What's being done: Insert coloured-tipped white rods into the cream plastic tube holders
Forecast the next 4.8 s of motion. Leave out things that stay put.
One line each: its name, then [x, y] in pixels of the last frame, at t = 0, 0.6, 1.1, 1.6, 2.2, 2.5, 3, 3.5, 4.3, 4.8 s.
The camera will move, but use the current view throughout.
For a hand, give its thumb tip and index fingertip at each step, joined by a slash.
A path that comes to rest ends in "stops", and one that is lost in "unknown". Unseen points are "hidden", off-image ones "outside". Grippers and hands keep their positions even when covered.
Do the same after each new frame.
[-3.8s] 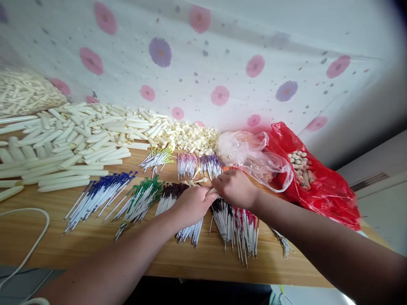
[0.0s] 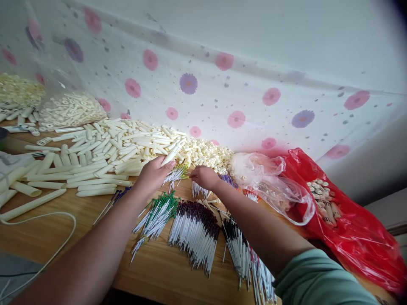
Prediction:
cream plastic tube holder: [170, 156] [166, 159] [171, 163] [194, 184] [199, 188] [199, 191] [199, 202] [208, 193] [206, 192] [205, 190]
yellow-tipped white rod: hidden hidden [202, 173] [204, 195] [208, 198] [247, 195] [229, 208] [222, 196] hidden hidden
left hand: [175, 161]/[173, 166] [171, 164]/[168, 168] [175, 170]/[172, 173] [200, 195]/[196, 198] [208, 202]/[203, 202] [206, 199]/[201, 199] [208, 202]/[204, 206] [201, 195]/[206, 192] [200, 193]/[203, 189] [199, 190]/[201, 187]
right hand: [192, 178]/[191, 178] [187, 177]/[189, 179] [205, 178]/[204, 182] [210, 195]/[211, 192] [212, 200]/[214, 198] [253, 200]/[258, 196] [241, 223]/[239, 217] [227, 201]/[224, 201] [222, 196]/[220, 197] [225, 195]/[223, 193]

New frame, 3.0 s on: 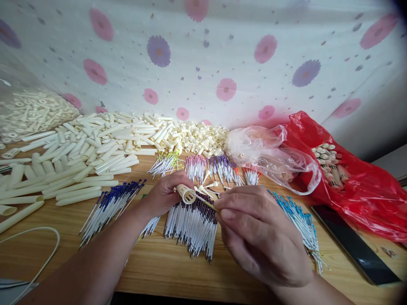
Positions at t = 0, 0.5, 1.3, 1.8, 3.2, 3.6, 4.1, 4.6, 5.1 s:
cream plastic tube holder: [186, 193] [192, 183] [192, 181] [190, 179] [178, 169] [180, 173] [182, 175] [183, 194] [190, 195]
yellow-tipped white rod: [207, 204] [205, 185] hidden hidden hidden hidden hidden hidden hidden
pink-tipped white rod: hidden hidden hidden hidden [182, 184] [185, 190] [192, 191] [197, 194] [205, 199]
left hand: [194, 192]/[193, 196] [185, 186]/[194, 181] [186, 183]/[190, 178] [185, 179]/[188, 175] [182, 177]/[179, 179] [189, 186]/[185, 190] [194, 192]/[189, 196] [193, 190]/[191, 193] [197, 195]/[196, 194]
right hand: [227, 219]/[216, 220] [213, 190]/[207, 191] [210, 183]/[208, 185] [212, 181]/[210, 180] [187, 174]/[189, 177] [201, 184]/[195, 180] [196, 190]/[196, 190] unknown

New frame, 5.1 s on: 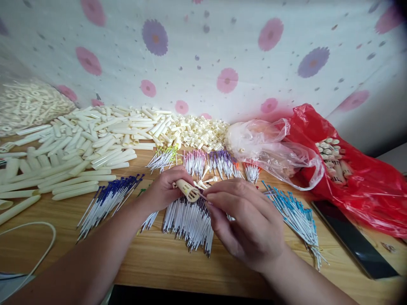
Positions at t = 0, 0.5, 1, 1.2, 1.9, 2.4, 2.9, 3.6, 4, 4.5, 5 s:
cream plastic tube holder: [188, 190] [192, 181] [192, 178] [187, 167] [171, 154] [177, 156] [174, 156] [171, 167] [171, 174] [181, 187] [187, 181]
pink-tipped white rod: [202, 195] [205, 184] hidden hidden hidden hidden hidden hidden hidden hidden hidden
purple-tipped white rod: hidden hidden hidden hidden hidden [221, 155] [221, 153] [186, 190] [190, 198] [208, 198] [199, 186]
left hand: [195, 190]/[194, 189] [187, 182]/[192, 177] [187, 178]/[189, 173] [177, 168]/[181, 169] [165, 156]/[171, 160] [170, 159]/[176, 165] [175, 163]/[176, 165] [191, 185]/[188, 187] [190, 188]/[189, 194] [192, 179]/[188, 186] [190, 189]/[194, 178]
right hand: [211, 206]/[203, 206] [211, 185]/[207, 187] [209, 182]/[203, 184] [229, 159]/[223, 158] [216, 160]/[219, 158] [218, 162]/[221, 160] [217, 154]/[220, 156] [197, 179]/[197, 175] [204, 194]/[200, 195] [234, 216]/[224, 217] [208, 190]/[200, 186]

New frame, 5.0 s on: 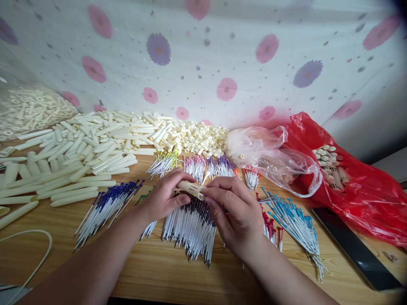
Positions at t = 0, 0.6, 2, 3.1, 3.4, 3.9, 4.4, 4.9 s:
cream plastic tube holder: [189, 188] [194, 186] [185, 168] [174, 182] [175, 189] [182, 191] [183, 192] [186, 195]
orange-tipped white rod: hidden hidden [243, 172] [202, 192] [213, 189] [207, 205] [210, 205] [206, 203]
left hand: [191, 196]/[195, 184] [188, 188]/[191, 182] [180, 174]/[179, 174] [195, 199]/[196, 203] [194, 186]/[193, 189] [195, 186]/[193, 189] [195, 187]/[193, 191] [198, 190]/[196, 194]
right hand: [210, 197]/[202, 194] [213, 190]/[209, 193] [239, 172]/[241, 176] [204, 195]/[202, 189] [230, 193]/[230, 192] [228, 224]/[222, 222] [227, 222]/[222, 223] [216, 218]/[207, 218]

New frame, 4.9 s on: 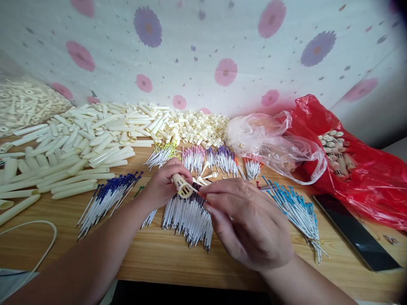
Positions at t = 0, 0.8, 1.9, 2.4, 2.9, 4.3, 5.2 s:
cream plastic tube holder: [182, 186] [190, 178] [151, 159] [172, 164] [155, 162] [170, 174] [177, 180]
orange-tipped white rod: [197, 192] [197, 178] hidden hidden hidden hidden hidden
blue-tipped white rod: hidden hidden hidden hidden hidden [249, 185] [206, 196]
left hand: [194, 180]/[192, 184] [186, 180]/[190, 171] [132, 172]/[152, 175] [158, 173]/[169, 177] [149, 168]/[154, 171] [183, 173]/[180, 178] [189, 175]/[185, 178]
right hand: [209, 208]/[197, 208] [211, 182]/[206, 184] unknown

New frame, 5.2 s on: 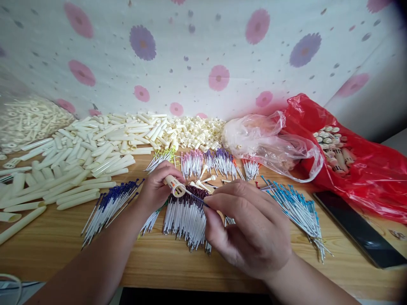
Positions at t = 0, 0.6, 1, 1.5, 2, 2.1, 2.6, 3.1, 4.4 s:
cream plastic tube holder: [175, 186] [183, 184] [182, 180] [171, 170] [116, 145] [115, 144] [130, 145] [178, 183] [178, 180]
blue-tipped white rod: [197, 198] [192, 187] [188, 180] hidden hidden hidden hidden hidden hidden
green-tipped white rod: hidden hidden hidden hidden hidden hidden [167, 184] [181, 197] [213, 204]
left hand: [186, 180]/[183, 183] [178, 189]/[185, 177] [180, 187]/[180, 174] [164, 174]/[167, 168] [108, 151]/[130, 156] [106, 151]/[129, 156] [131, 153]/[140, 161] [182, 201]/[176, 205] [183, 183]/[181, 183]
right hand: [207, 207]/[200, 212] [200, 188]/[199, 192] [201, 185]/[198, 191] [206, 178]/[203, 172] [163, 195]/[160, 197] [161, 197]/[159, 200] [170, 181]/[172, 185] [192, 192]/[190, 195] [246, 199]/[244, 192]

